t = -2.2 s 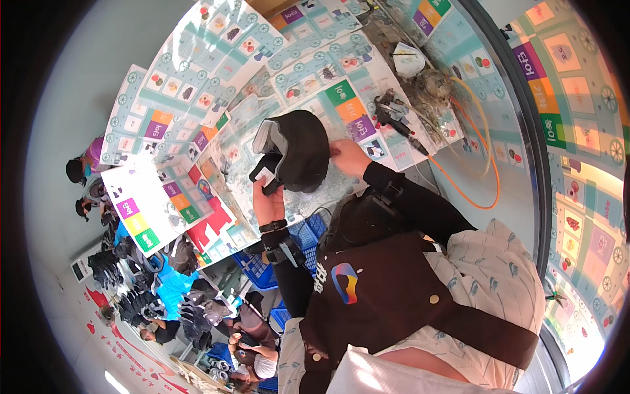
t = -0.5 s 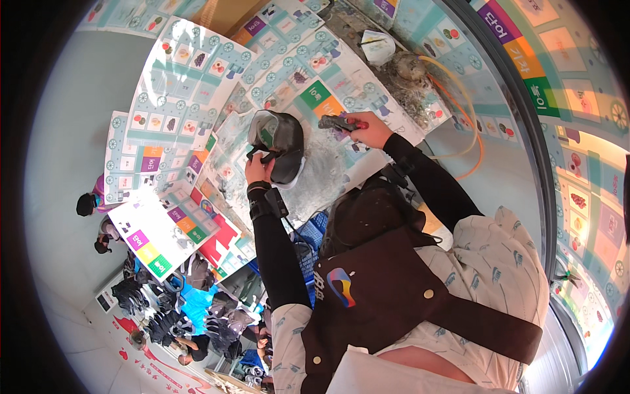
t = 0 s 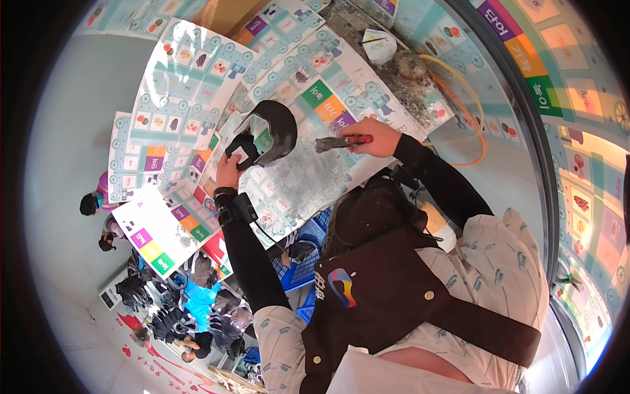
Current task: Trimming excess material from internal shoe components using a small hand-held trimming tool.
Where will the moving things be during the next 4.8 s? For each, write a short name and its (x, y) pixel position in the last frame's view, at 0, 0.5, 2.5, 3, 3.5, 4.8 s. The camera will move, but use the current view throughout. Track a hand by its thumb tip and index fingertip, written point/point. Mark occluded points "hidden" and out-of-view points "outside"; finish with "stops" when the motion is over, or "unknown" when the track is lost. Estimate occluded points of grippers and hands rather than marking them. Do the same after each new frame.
black shoe upper with grey lining: (264, 134) (264, 138) (300, 251) (214, 329) (226, 327) (226, 327)
red-handled air tool with hoses: (343, 143) (353, 131) (345, 111) (338, 149) (338, 149) hidden
left hand: (237, 153)/(237, 145) (237, 153)/(237, 144) (298, 253)/(295, 254) (208, 338)/(205, 343) (281, 305)/(282, 305) (302, 332)/(303, 321)
right hand: (356, 144)/(345, 135) (364, 136)/(350, 126) (350, 109)/(343, 100) (295, 190)/(287, 186) (269, 253)/(263, 251) (270, 252)/(269, 249)

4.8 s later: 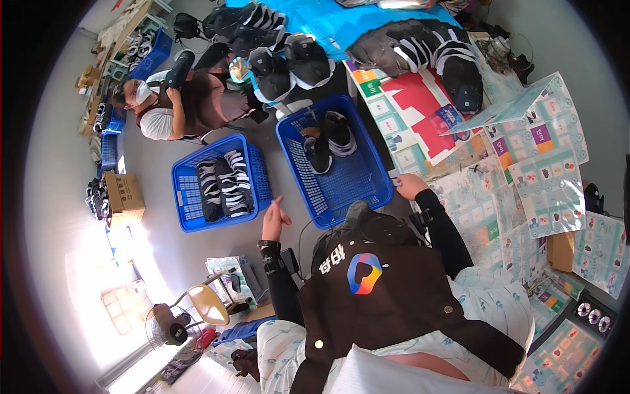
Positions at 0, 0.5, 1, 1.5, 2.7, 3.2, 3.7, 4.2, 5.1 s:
left hand: (272, 202)/(282, 196) (180, 370)/(127, 304) (256, 211)/(273, 228) (313, 267)/(313, 269) (301, 235)/(303, 237) (221, 237)/(269, 198) outside (242, 233)/(257, 196) (315, 286)/(321, 292)
right hand: (397, 184)/(398, 181) (385, 185)/(387, 180) (383, 188)/(384, 185) (382, 182)/(383, 180) (382, 187)/(383, 184) (368, 171)/(369, 170) (373, 169)/(374, 167) (369, 79)/(370, 80) (390, 72)/(394, 67)

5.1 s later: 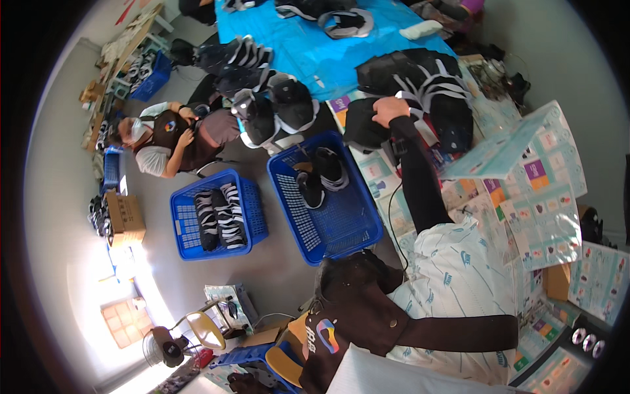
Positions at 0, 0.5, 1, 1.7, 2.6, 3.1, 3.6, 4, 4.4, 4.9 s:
black shoe upper with grey lining: (362, 128) (343, 179) (333, 204) (276, 202) (289, 263) (260, 258) (267, 288) (282, 311) (292, 288) (295, 288)
small stack of black shoe uppers: (379, 120) (374, 176) (368, 194) (358, 170) (383, 160) stops
left hand: (304, 321)/(309, 327) (308, 211)/(308, 196) (312, 210)/(309, 196) (259, 214)/(259, 207) (284, 270)/(277, 264) (261, 270)/(258, 263) (262, 291)/(258, 282) (266, 304)/(268, 294) (286, 307)/(274, 293) (279, 288)/(279, 287)
right hand: (374, 115)/(379, 109) (399, 169)/(392, 167) (356, 225)/(362, 221) (387, 173)/(381, 170) (333, 244)/(332, 195) (268, 376)/(228, 323) (297, 368)/(295, 359) (303, 308)/(274, 296) (327, 275)/(307, 261) (324, 280)/(308, 269)

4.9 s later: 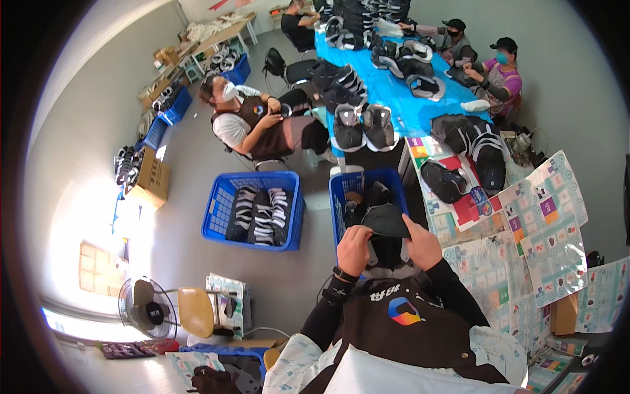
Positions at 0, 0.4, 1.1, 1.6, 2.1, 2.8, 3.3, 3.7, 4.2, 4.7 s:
black shoe upper with grey lining: (386, 232) (378, 236) (417, 243) (350, 232) hidden hidden (394, 252) (368, 251) (366, 245) (359, 235)
left hand: (369, 232)/(371, 230) (352, 227)/(353, 226) (404, 227)/(407, 227) (339, 217)/(340, 215) (386, 231)/(385, 225) (446, 250)/(446, 249) (369, 241)/(371, 235) (338, 238)/(339, 241) (336, 229)/(338, 232) (334, 227)/(335, 230)
right hand: (410, 233)/(410, 209) (474, 310)/(424, 297) (442, 245)/(457, 243) (403, 203)/(403, 256) (423, 241)/(431, 231) (456, 268)/(459, 263) (419, 244)/(419, 244) (386, 225)/(386, 227) (390, 229)/(388, 228) (473, 252)/(480, 222)

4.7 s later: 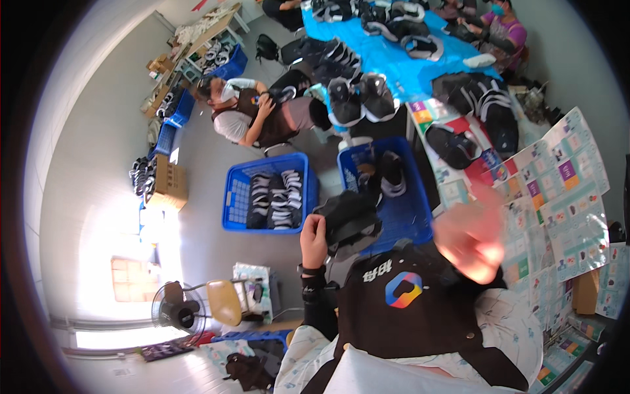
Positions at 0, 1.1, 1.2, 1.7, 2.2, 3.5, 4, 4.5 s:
red-handled air tool with hoses: (502, 350) (502, 350) (502, 350) (502, 350) (502, 350) (502, 350) (509, 348) (516, 347)
black shoe upper with grey lining: (348, 222) (349, 227) (349, 235) (362, 243) (346, 226) (484, 269) (487, 282) (492, 273)
left hand: (322, 217)/(324, 220) (323, 228)/(324, 231) (330, 225)/(331, 228) (329, 232)/(330, 233) (326, 216)/(326, 217) (474, 247)/(477, 245) (496, 260)/(495, 254) (502, 253)/(501, 247)
right hand: (442, 257)/(448, 221) (492, 310)/(380, 217) (520, 301)/(391, 208) (425, 271)/(421, 210) (371, 222)/(361, 211) (465, 300)/(470, 294) (491, 337)/(500, 341) (500, 342)/(506, 344)

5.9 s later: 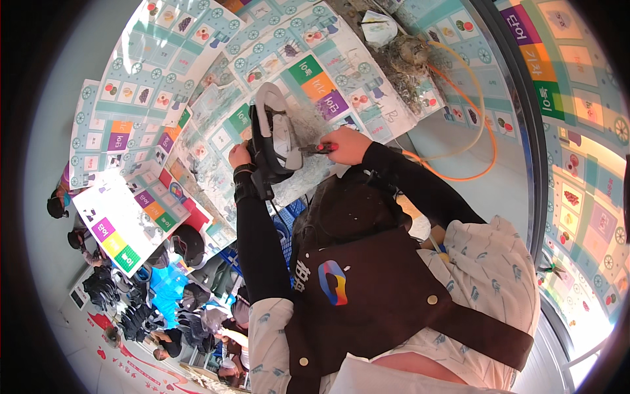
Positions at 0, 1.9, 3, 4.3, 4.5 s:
red-handled air tool with hoses: (317, 149) (336, 149) (305, 158) (305, 142) (308, 154)
black shoe upper with grey lining: (275, 134) (278, 147) (270, 147) stops
left hand: (246, 137)/(245, 141) (251, 129)/(256, 123) (243, 131)/(242, 132) (243, 146)/(240, 137) (245, 146)/(240, 137)
right hand: (331, 150)/(323, 143) (341, 151)/(331, 144) (318, 154)/(314, 148) (317, 143)/(312, 140) (320, 152)/(313, 149)

